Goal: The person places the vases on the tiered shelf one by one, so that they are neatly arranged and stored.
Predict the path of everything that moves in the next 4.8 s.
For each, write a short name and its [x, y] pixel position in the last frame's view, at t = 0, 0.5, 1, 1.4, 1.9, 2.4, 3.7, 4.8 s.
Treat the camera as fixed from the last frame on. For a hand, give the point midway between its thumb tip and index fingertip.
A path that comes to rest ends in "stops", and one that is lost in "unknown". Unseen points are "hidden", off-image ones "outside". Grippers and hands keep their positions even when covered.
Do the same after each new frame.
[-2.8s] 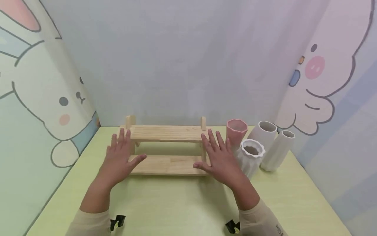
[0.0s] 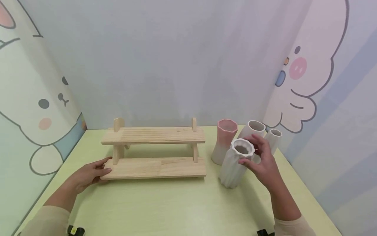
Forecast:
wide white ribbed vase: [237, 163] [237, 163] [236, 162] [235, 163] [234, 163] [233, 164] [224, 153] [204, 150]
right hand: [248, 150] [245, 149] [241, 148] [239, 150] [239, 150] [239, 150] [230, 138] [207, 134]

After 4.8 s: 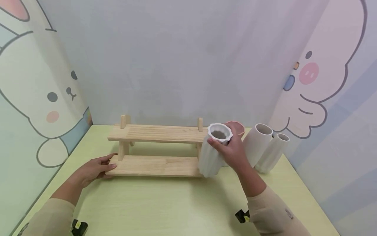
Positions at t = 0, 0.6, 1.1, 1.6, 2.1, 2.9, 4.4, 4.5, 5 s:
wide white ribbed vase: [214, 151] [204, 150] [199, 148] [192, 147] [184, 146] [172, 145] [143, 143] [140, 143] [131, 144]
right hand: [214, 134] [203, 133] [196, 131] [188, 129] [179, 128] [165, 126] [131, 125] [128, 125] [118, 127]

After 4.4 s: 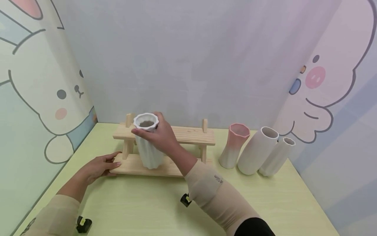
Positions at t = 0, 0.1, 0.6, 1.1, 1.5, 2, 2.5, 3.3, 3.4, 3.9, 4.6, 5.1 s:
wide white ribbed vase: [149, 142] [147, 142] [138, 143] [132, 143] stops
right hand: [138, 123] [135, 124] [125, 126] [119, 125] [119, 124] [120, 124] [119, 125] [124, 122] [126, 122] [147, 125] [177, 132] [192, 139]

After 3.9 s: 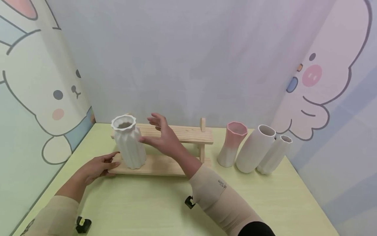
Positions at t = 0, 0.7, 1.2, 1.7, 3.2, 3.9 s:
right hand: [144, 125] [174, 131] [189, 138] [204, 139] [270, 127] [303, 126]

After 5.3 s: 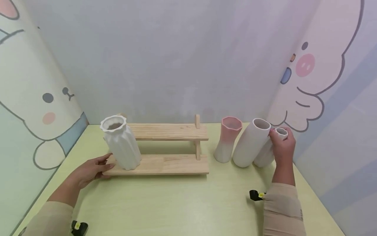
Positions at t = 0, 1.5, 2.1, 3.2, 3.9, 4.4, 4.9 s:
slim white ribbed vase: [270, 148] [271, 149] [279, 148] [260, 151] [237, 154] [222, 152] [209, 147]
right hand: [276, 131] [280, 130] [289, 127] [264, 132] [238, 135] [221, 135] [205, 132]

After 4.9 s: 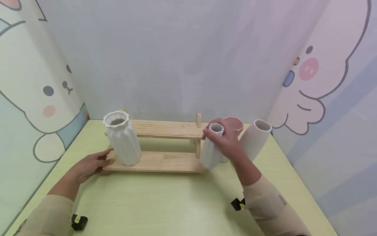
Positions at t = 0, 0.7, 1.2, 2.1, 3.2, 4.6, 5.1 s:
slim white ribbed vase: [212, 146] [198, 144] [191, 143] stops
right hand: [207, 132] [190, 128] [183, 127] [180, 126] [180, 126] [185, 121] [198, 123]

